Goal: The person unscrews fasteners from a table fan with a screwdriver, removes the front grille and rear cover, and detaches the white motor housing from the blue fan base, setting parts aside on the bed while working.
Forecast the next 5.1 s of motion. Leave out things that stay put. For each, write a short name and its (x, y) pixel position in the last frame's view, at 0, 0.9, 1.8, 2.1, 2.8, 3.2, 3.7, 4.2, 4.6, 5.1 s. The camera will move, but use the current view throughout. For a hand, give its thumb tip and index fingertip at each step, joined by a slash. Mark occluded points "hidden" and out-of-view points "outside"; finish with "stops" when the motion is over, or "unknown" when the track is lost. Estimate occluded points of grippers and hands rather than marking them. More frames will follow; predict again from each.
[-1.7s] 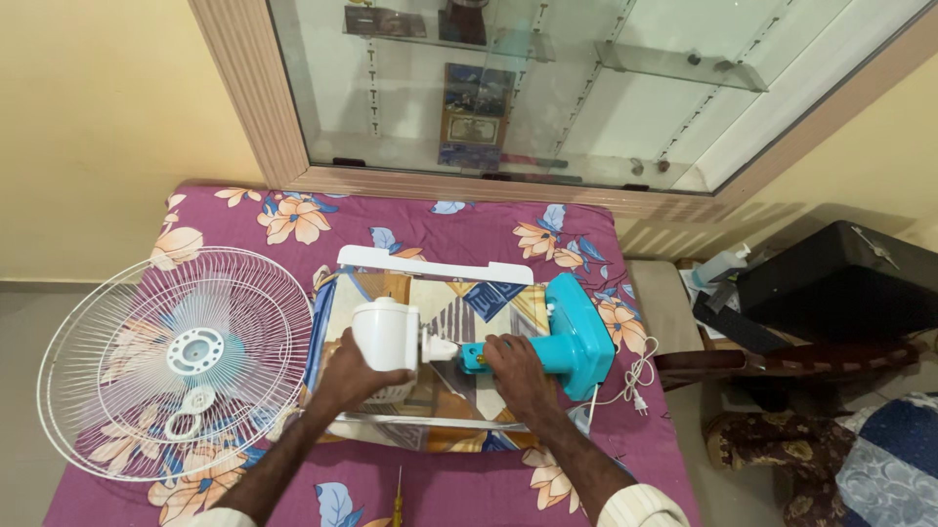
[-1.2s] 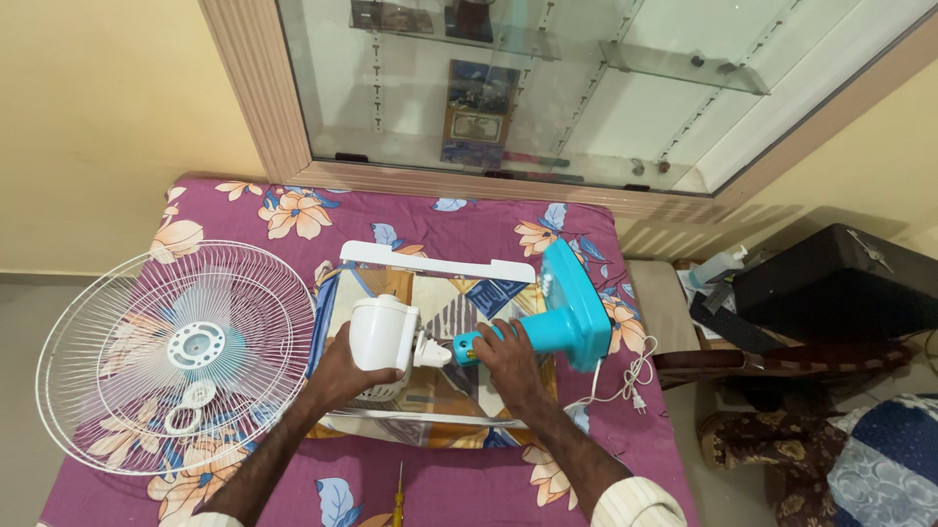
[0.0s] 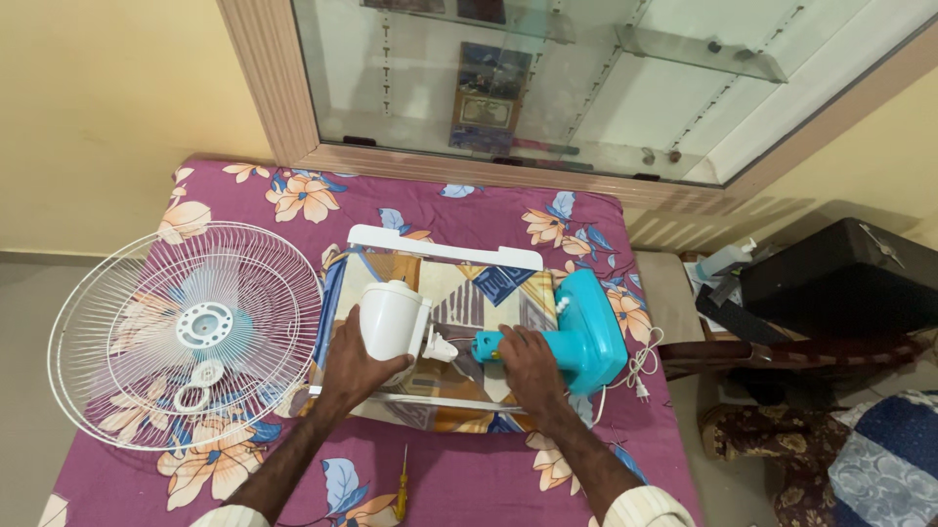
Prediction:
white fan motor housing: (393, 324) (399, 327) (419, 291) (425, 302) (420, 332) (413, 316) (412, 314) (413, 325) (415, 325) (419, 319)
blue fan base: (573, 340) (576, 345) (579, 316) (583, 308) (586, 336) (583, 341) (581, 343) (583, 329) (583, 335) (575, 371)
yellow-handled screwdriver: (495, 353) (502, 344) (503, 306) (502, 296) (499, 303) hidden hidden hidden (492, 308) (470, 347)
left hand: (409, 361)/(354, 305) (410, 338)/(374, 320) (426, 330)/(396, 265) (424, 346)/(402, 273) (405, 358)/(412, 302) (383, 345)/(383, 314) (403, 316)/(365, 318) (418, 332)/(398, 322) (408, 329)/(396, 336) (392, 338)/(392, 356)
right hand: (511, 361)/(502, 346) (514, 369)/(507, 344) (514, 331)/(512, 314) (510, 318)/(501, 296) (506, 320)/(504, 311) (497, 336)/(497, 311) (515, 337)/(521, 319) (536, 334)/(527, 308) (500, 340)/(498, 300) (471, 362)/(470, 332)

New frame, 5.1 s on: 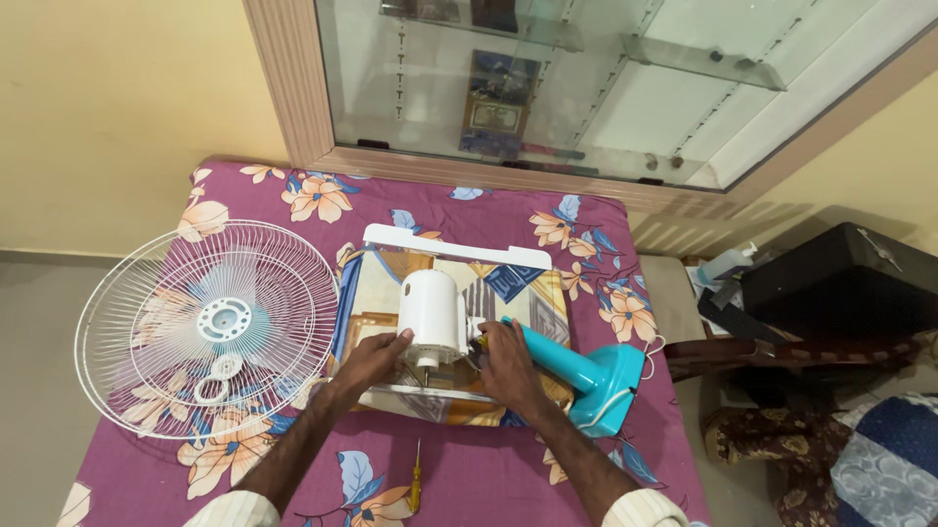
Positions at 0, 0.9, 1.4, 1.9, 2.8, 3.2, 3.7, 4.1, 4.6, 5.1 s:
white fan motor housing: (432, 315) (448, 304) (451, 303) (451, 304) (466, 294) (468, 298) (467, 297) (469, 297) (463, 296) (458, 297)
yellow-handled screwdriver: (482, 341) (495, 330) (492, 331) (484, 333) (495, 344) (500, 343) (497, 342) (504, 346) stops
left hand: (407, 332)/(405, 351) (441, 353)/(420, 294) (432, 353)/(455, 295) (433, 349)/(458, 295) (445, 352)/(461, 297) (465, 363)/(472, 280) (466, 353)/(471, 282) (466, 352)/(471, 283) (472, 351)/(475, 318) (460, 346)/(459, 327)
right hand: (483, 355)/(482, 326) (481, 329)/(484, 319) (475, 334)/(476, 325) (467, 335)/(466, 325) (484, 342)/(482, 328) (488, 341)/(493, 324) (492, 345)/(493, 329) (509, 358)/(510, 342) (503, 358)/(504, 345) (506, 367)/(500, 360)

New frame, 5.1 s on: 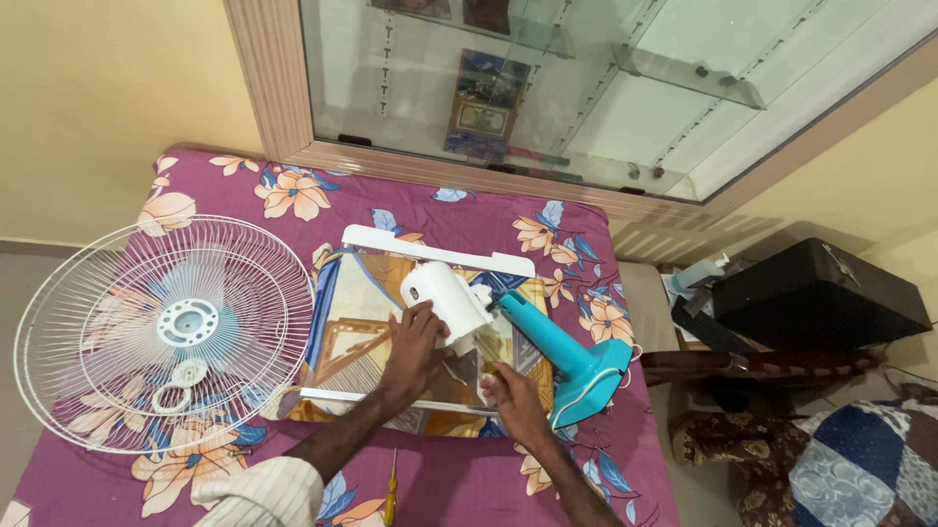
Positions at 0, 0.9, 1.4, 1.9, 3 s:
left hand: (444, 354)/(444, 334) (421, 354)/(426, 304) (452, 373)/(439, 288) (447, 372)/(441, 287) (455, 318)/(436, 282)
right hand: (491, 377)/(485, 369) (492, 360)/(498, 352) stops

